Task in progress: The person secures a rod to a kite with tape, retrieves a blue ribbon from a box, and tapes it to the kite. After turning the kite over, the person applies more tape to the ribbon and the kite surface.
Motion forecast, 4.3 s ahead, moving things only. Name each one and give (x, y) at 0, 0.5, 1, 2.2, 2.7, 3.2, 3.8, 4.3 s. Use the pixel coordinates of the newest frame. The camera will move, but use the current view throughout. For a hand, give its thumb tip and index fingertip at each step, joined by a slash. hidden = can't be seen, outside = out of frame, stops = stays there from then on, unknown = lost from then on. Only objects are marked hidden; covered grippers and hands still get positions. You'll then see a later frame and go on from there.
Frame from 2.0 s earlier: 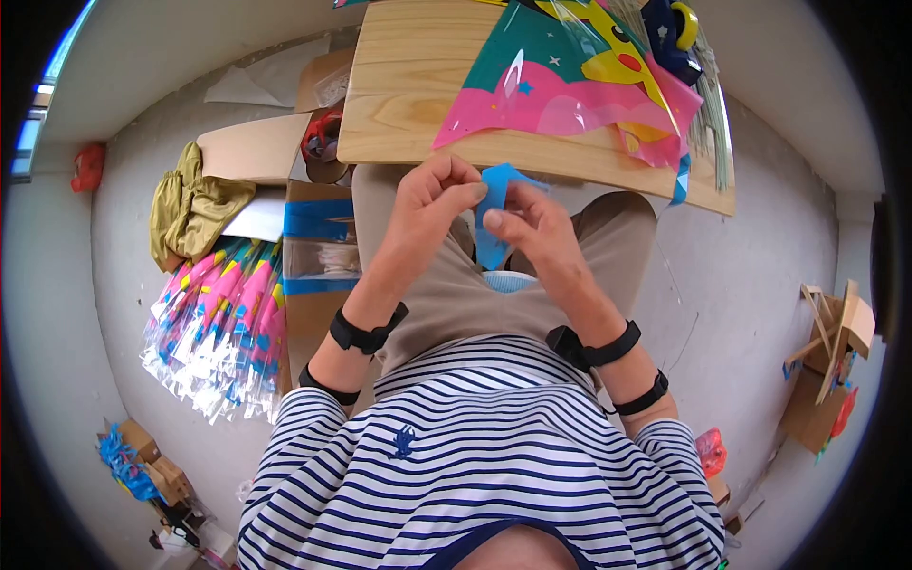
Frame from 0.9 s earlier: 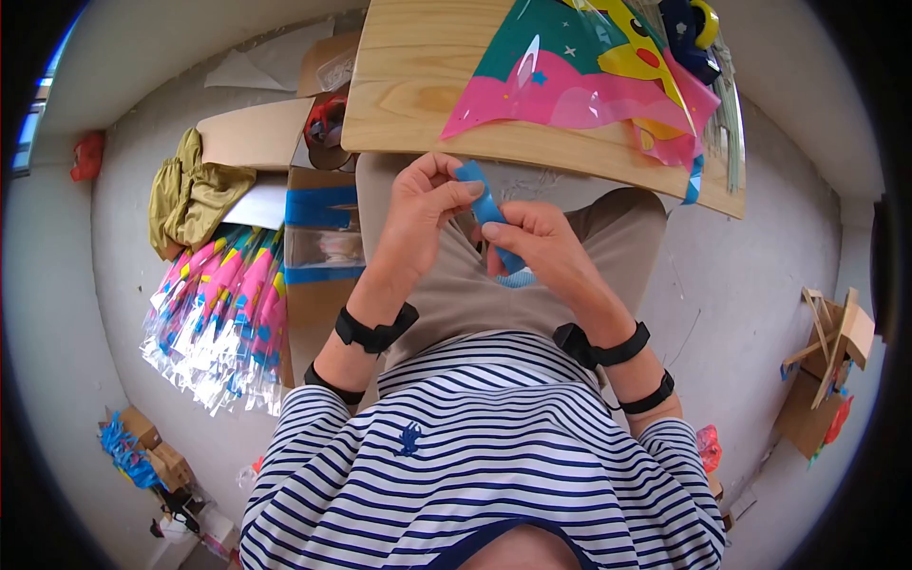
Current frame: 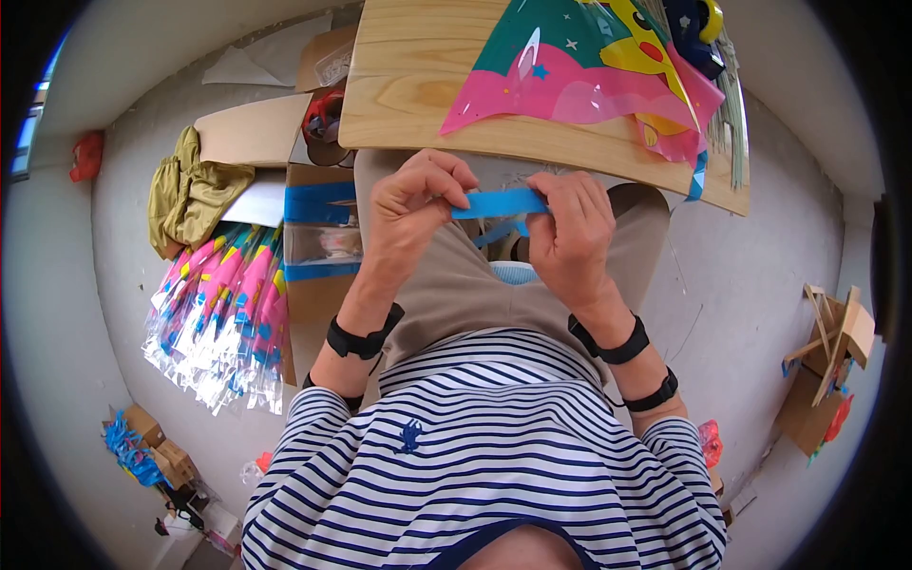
blue ribbon: (499, 204) (486, 203) (482, 175) (471, 176) (468, 191) (475, 121) (476, 184) (482, 187)
left hand: (455, 212)/(463, 205) (448, 186)/(457, 177) (470, 182)/(470, 163) (457, 168)/(473, 129) (458, 158)/(474, 127) (463, 161)/(473, 131) stops
right hand: (539, 207)/(537, 183) (505, 230)/(503, 228) (487, 210)/(480, 209) (457, 172)/(452, 174) (494, 167)/(491, 155) (500, 133)/(484, 107) (519, 124)/(515, 95) (734, 87)/(734, 88)

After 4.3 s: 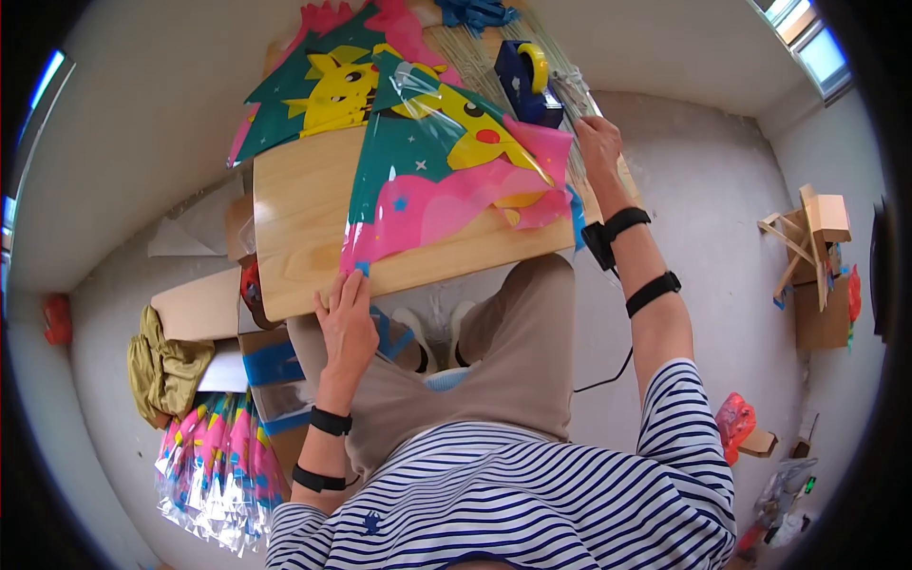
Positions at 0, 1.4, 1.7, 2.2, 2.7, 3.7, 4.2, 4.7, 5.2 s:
blue ribbon: (382, 325) (381, 319) (383, 319) (382, 320) (383, 320) (384, 337) (357, 273) stops
right hand: (575, 120)/(579, 120) (558, 98)/(563, 99) (554, 93)/(556, 98) (557, 113)/(556, 119) (555, 113)/(556, 119) (564, 109)/(572, 109) (379, 234)/(377, 224) (358, 248)/(359, 249) (358, 249)/(360, 249)

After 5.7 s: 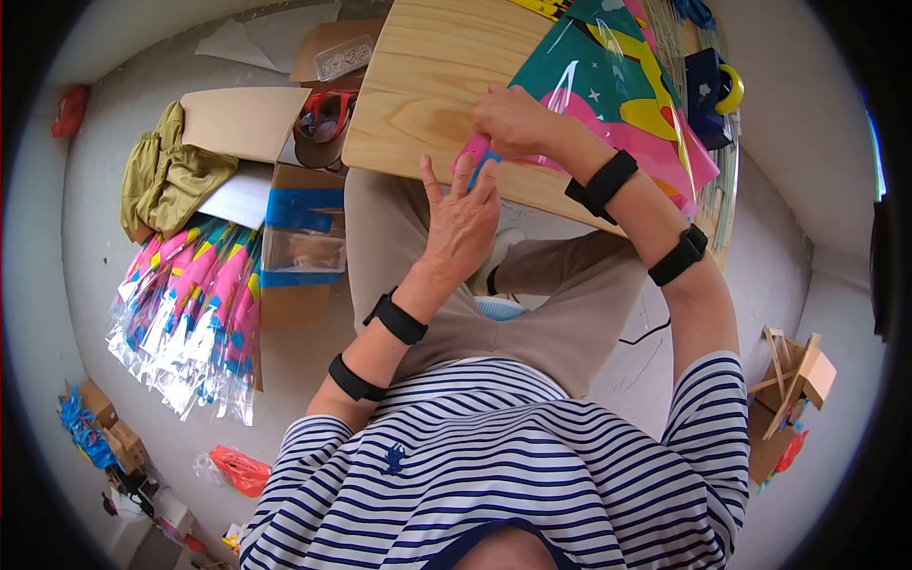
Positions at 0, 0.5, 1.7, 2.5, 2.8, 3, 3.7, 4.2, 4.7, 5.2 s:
Pikachu kite: (607, 100) (607, 100) (607, 100) (607, 100) (607, 100) (607, 100) (600, 102) (610, 99) (587, 60) (573, 72)
blue ribbon: (484, 164) (484, 165) (491, 159) (490, 157) (414, 128) (361, 112) stops
left hand: (484, 207)/(488, 184) (481, 209)/(489, 175) (480, 212)/(491, 172) (480, 209)/(488, 176) (483, 217)/(495, 181) (481, 208)/(492, 178) (512, 116)/(487, 90) (388, 34)/(380, 36) outside (532, 101)/(541, 63)
right hand: (500, 137)/(498, 139) (501, 138)/(496, 138) (509, 126)/(504, 118) (490, 139)/(511, 137) (488, 152)/(507, 151) (540, 132)/(555, 134) (689, 173)/(693, 179) (745, 188)/(744, 187) (728, 162)/(724, 166) (668, 166)/(687, 152)

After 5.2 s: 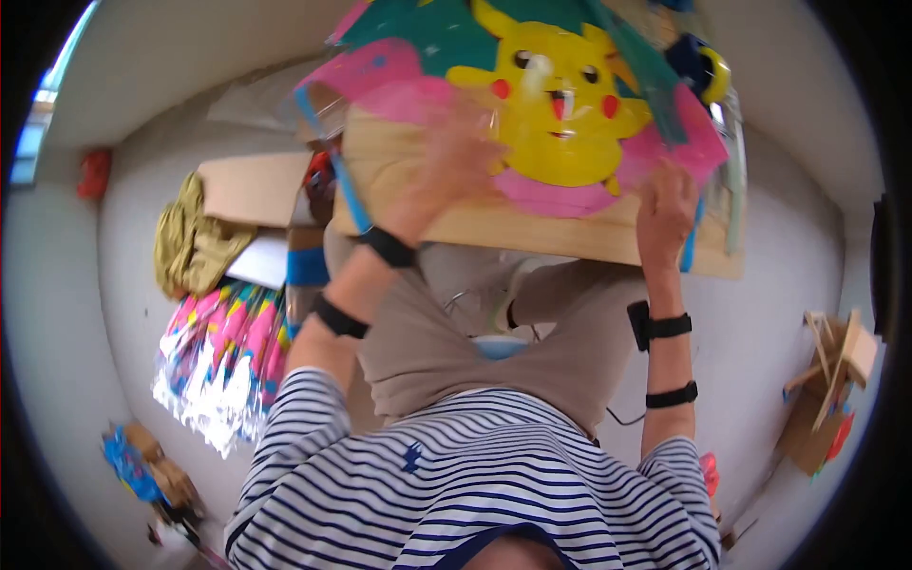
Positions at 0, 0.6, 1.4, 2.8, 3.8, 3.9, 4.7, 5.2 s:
Pikachu kite: (542, 100) (520, 89) (482, 98) (529, 84) (522, 86) (519, 88) (544, 90) (544, 90)
blue ribbon: hidden hidden hidden (387, 226) (355, 353) (344, 347) (420, 227) (480, 142)
left hand: (495, 145)/(496, 105) (301, 283)/(296, 284) (353, 270)/(355, 271) (376, 245)/(374, 247) (325, 328)/(323, 326) (336, 353)/(329, 350) (398, 200)/(397, 189) (379, 85)/(379, 70)
right hand: (652, 181)/(671, 161) (600, 218)/(604, 212) (475, 238)/(476, 237) (512, 196)/(529, 202) (483, 217)/(500, 221) (494, 243)/(507, 240) (551, 324)/(538, 329) (623, 280)/(609, 273)

